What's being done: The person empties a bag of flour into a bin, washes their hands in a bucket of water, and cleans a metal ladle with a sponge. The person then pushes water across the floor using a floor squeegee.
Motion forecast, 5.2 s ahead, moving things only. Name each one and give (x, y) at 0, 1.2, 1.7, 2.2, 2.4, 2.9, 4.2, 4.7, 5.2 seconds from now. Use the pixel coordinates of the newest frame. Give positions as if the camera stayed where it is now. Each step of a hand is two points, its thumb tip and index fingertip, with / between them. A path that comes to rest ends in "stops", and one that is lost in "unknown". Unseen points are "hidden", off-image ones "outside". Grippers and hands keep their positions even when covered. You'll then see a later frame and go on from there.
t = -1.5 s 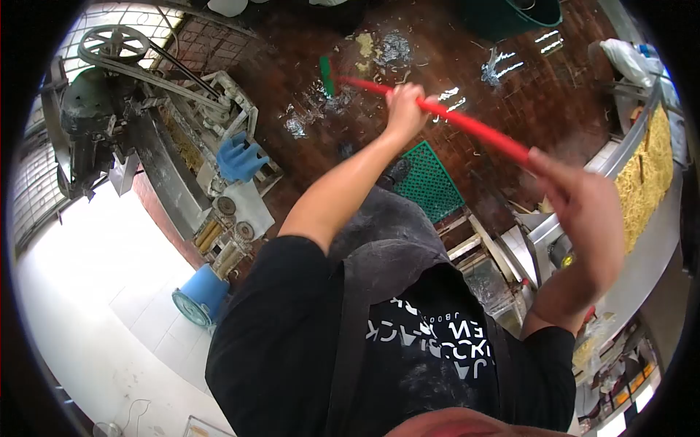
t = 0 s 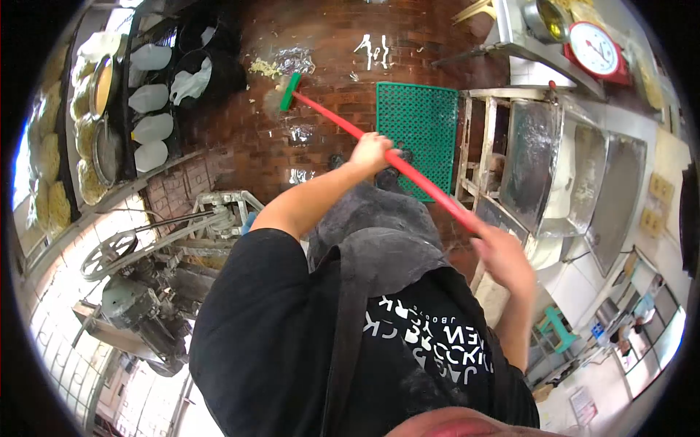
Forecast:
floor squeegee with red handle and green head: (392, 158) (457, 86) (451, 2) outside outside outside outside outside hidden
left hand: (405, 156)/(390, 156) (448, 91)/(432, 91) (446, 34)/(442, 34) (500, 9)/(493, 9) outside outside outside outside outside
right hand: (485, 245)/(479, 217) (555, 142)/(546, 125) outside unknown

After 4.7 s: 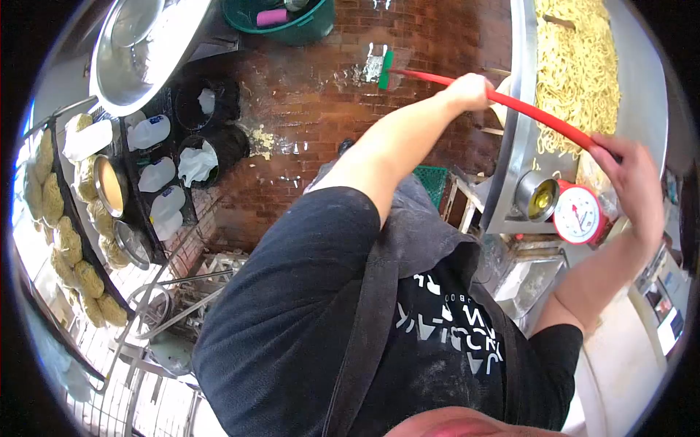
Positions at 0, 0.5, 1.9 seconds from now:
floor squeegee with red handle and green head: (498, 97) (491, 62) (384, 17)
left hand: (493, 103)/(484, 101) (476, 64)/(457, 69) (378, 41)/(374, 42)
right hand: (602, 159)/(604, 143) (607, 106)/(602, 95) (507, 8)/(495, 0)

